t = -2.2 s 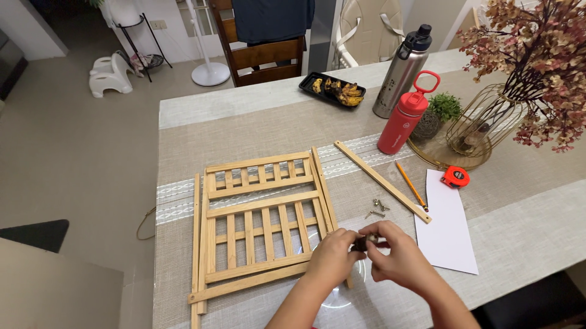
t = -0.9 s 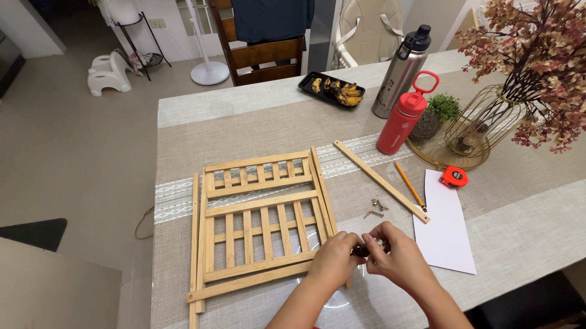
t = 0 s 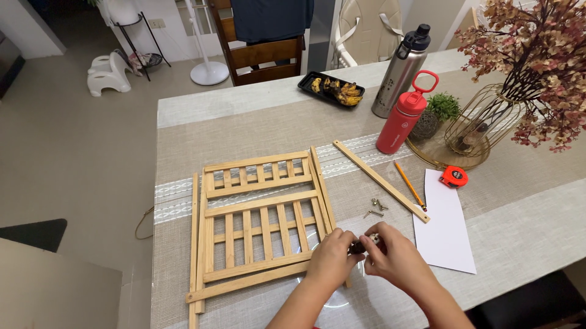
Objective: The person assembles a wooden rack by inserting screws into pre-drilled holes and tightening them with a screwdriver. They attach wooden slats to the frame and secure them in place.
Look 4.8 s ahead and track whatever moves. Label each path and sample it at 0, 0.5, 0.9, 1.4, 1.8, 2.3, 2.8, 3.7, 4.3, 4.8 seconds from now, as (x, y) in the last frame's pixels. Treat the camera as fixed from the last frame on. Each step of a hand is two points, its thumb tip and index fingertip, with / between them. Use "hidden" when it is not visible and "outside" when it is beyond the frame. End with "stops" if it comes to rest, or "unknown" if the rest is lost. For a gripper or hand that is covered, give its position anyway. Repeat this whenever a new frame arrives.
left hand: (362, 258)/(354, 244) (361, 261)/(355, 245) (349, 268)/(343, 244) (349, 266)/(343, 245) (349, 266)/(345, 243) (356, 255)/(354, 239) (361, 256)/(360, 241) (358, 253)/(357, 237) stops
right hand: (363, 247)/(367, 240) (361, 247)/(362, 239) (362, 248)/(361, 240) (362, 239)/(361, 229) (355, 239)/(365, 231) (365, 255)/(354, 226) (359, 249)/(353, 230) (360, 240)/(360, 231) stops

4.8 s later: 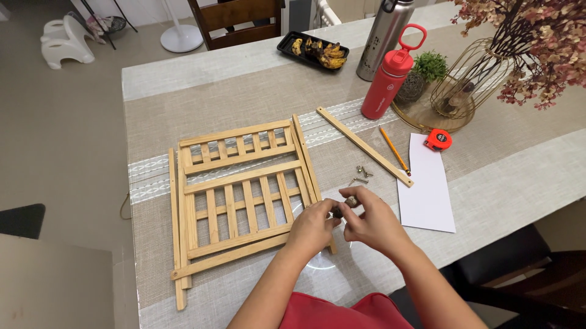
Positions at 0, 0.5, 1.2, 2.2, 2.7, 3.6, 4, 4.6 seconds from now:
black-handled screwdriver: (342, 208) (341, 211) (337, 216) (340, 212) (345, 215) (360, 215) (362, 219) (346, 217)
left hand: (338, 222)/(336, 209) (341, 222)/(338, 209) (342, 226)/(339, 214) (342, 225)/(335, 210) (331, 234)/(325, 210) (334, 227)/(329, 207) (332, 221)/(328, 215) (332, 217)/(326, 215)
right hand: (342, 209)/(343, 198) (342, 211)/(339, 196) (348, 229)/(333, 215) (345, 213)/(338, 202) (352, 224)/(334, 204) (371, 215)/(362, 210) (375, 215)/(364, 212) (356, 234)/(350, 224)

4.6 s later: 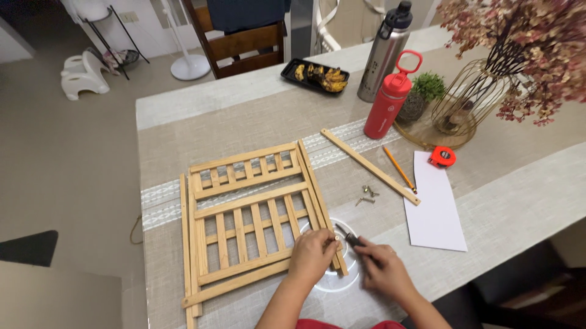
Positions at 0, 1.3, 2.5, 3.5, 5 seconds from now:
black-handled screwdriver: (353, 241) (363, 244) (262, 253) (220, 291) (221, 294)
wooden crossbar slat with end holes: (261, 273) (268, 265) (287, 256) (287, 256) (296, 257)
long wooden leg slat: (186, 253) (186, 253) (186, 253) (188, 263) (196, 263)
slatted wooden rack: (253, 210) (261, 205) (269, 198) stops
small metal screw: (336, 238) (370, 206) hidden hidden hidden
left hand: (338, 242)/(332, 240) (288, 261)/(288, 259) (241, 293)/(230, 283) (240, 297)/(230, 289) (234, 305)/(216, 290)
right hand: (364, 259)/(357, 249) (371, 211)/(378, 204) (263, 252)/(265, 241) (212, 295)/(222, 277) (209, 294)/(216, 288)

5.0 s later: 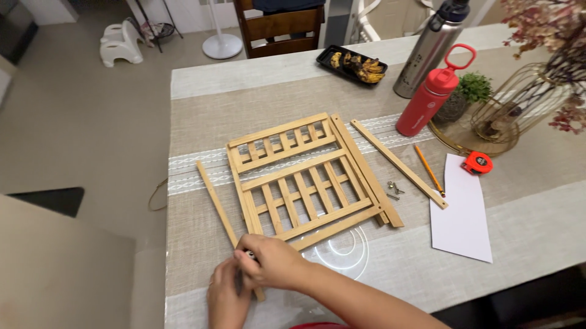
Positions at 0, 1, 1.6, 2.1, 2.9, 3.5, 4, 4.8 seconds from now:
black-handled screwdriver: (246, 260) (251, 252) (265, 234) (272, 237) (291, 237) (332, 215) (300, 211) (293, 223)
wooden crossbar slat with end holes: (320, 235) (322, 247) (312, 246) (307, 246) (303, 247) (300, 243) (320, 236) (328, 240)
long wooden leg slat: (227, 227) (219, 223) (216, 228) (223, 225) (217, 209) (245, 152) (253, 168) (261, 178)
left hand: (252, 274)/(237, 257) (254, 262)/(250, 246) (246, 260)/(251, 255) (230, 244)/(253, 248) (238, 237)/(254, 247) (260, 197)/(263, 208) (248, 193)/(262, 199) (253, 205)/(265, 221)
right hand: (237, 257)/(242, 253) (274, 269)/(265, 235) (265, 240)/(270, 226) (281, 232)/(284, 230) (299, 225)/(303, 232) (344, 208)/(328, 213) (302, 214)/(313, 229) (302, 234)/(305, 223)

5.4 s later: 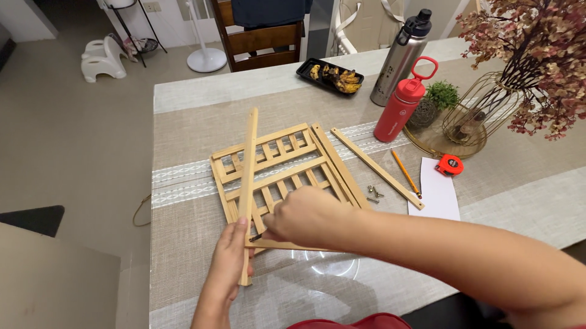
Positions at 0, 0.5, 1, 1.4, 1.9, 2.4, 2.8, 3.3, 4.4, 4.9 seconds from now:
black-handled screwdriver: (264, 234) (270, 232) (268, 235) (268, 233) (272, 236) (271, 247) (268, 247) (267, 241) (245, 239) (239, 234)
wooden crossbar slat with end holes: (307, 247) (316, 251) (312, 254) (316, 254) (318, 258) (337, 282) (336, 282) (335, 277) (310, 285) (311, 273)
long wooden leg slat: (247, 195) (251, 197) (246, 195) (250, 195) (254, 195) (273, 213) (272, 209) (264, 209) (251, 211) (258, 199)
left hand: (241, 218)/(256, 229) (244, 218)/(253, 224) (239, 219)/(252, 222) (244, 218)/(257, 219) (250, 218)/(259, 218) (262, 232)/(279, 239) (260, 232)/(276, 240) (252, 229)/(260, 240) (246, 252)/(246, 245) (249, 247)/(248, 241)
right hand: (267, 242)/(287, 226) (277, 234)/(294, 235) (281, 251)/(287, 235) (276, 241)/(289, 222) (274, 242)/(297, 228) (284, 249)/(275, 234) (281, 249)/(277, 227) (278, 243)/(274, 225) (239, 237)/(249, 218) (241, 237)/(235, 227)

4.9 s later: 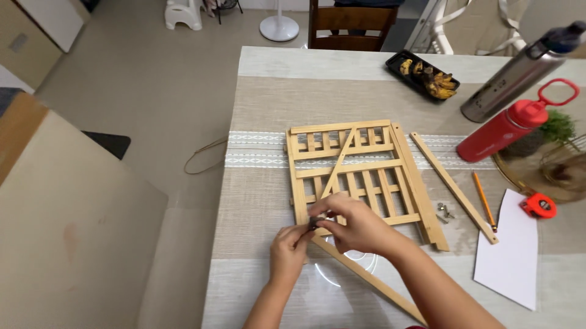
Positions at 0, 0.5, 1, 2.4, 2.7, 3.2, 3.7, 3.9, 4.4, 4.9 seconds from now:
black-handled screwdriver: (315, 222) (315, 217) (312, 232) (313, 236) (311, 238) (318, 237) (312, 240) (318, 238) stops
wooden crossbar slat with end holes: (369, 279) (355, 271) (351, 272) (356, 285) hidden hidden hidden hidden hidden hidden
left hand: (310, 233)/(309, 227) (307, 234)/(303, 230) (308, 236)/(303, 233) (303, 238)/(302, 231) (304, 239)/(302, 233) (307, 238)/(302, 233) (305, 240)/(300, 238) stops
right hand: (317, 226)/(311, 214) (305, 225)/(309, 213) (312, 225)/(315, 220) (314, 238)/(312, 231) (310, 234)/(312, 224) (305, 241)/(311, 230) (309, 241)/(309, 231) (308, 238)/(310, 229) (308, 240)/(310, 233) (310, 237)/(313, 227)

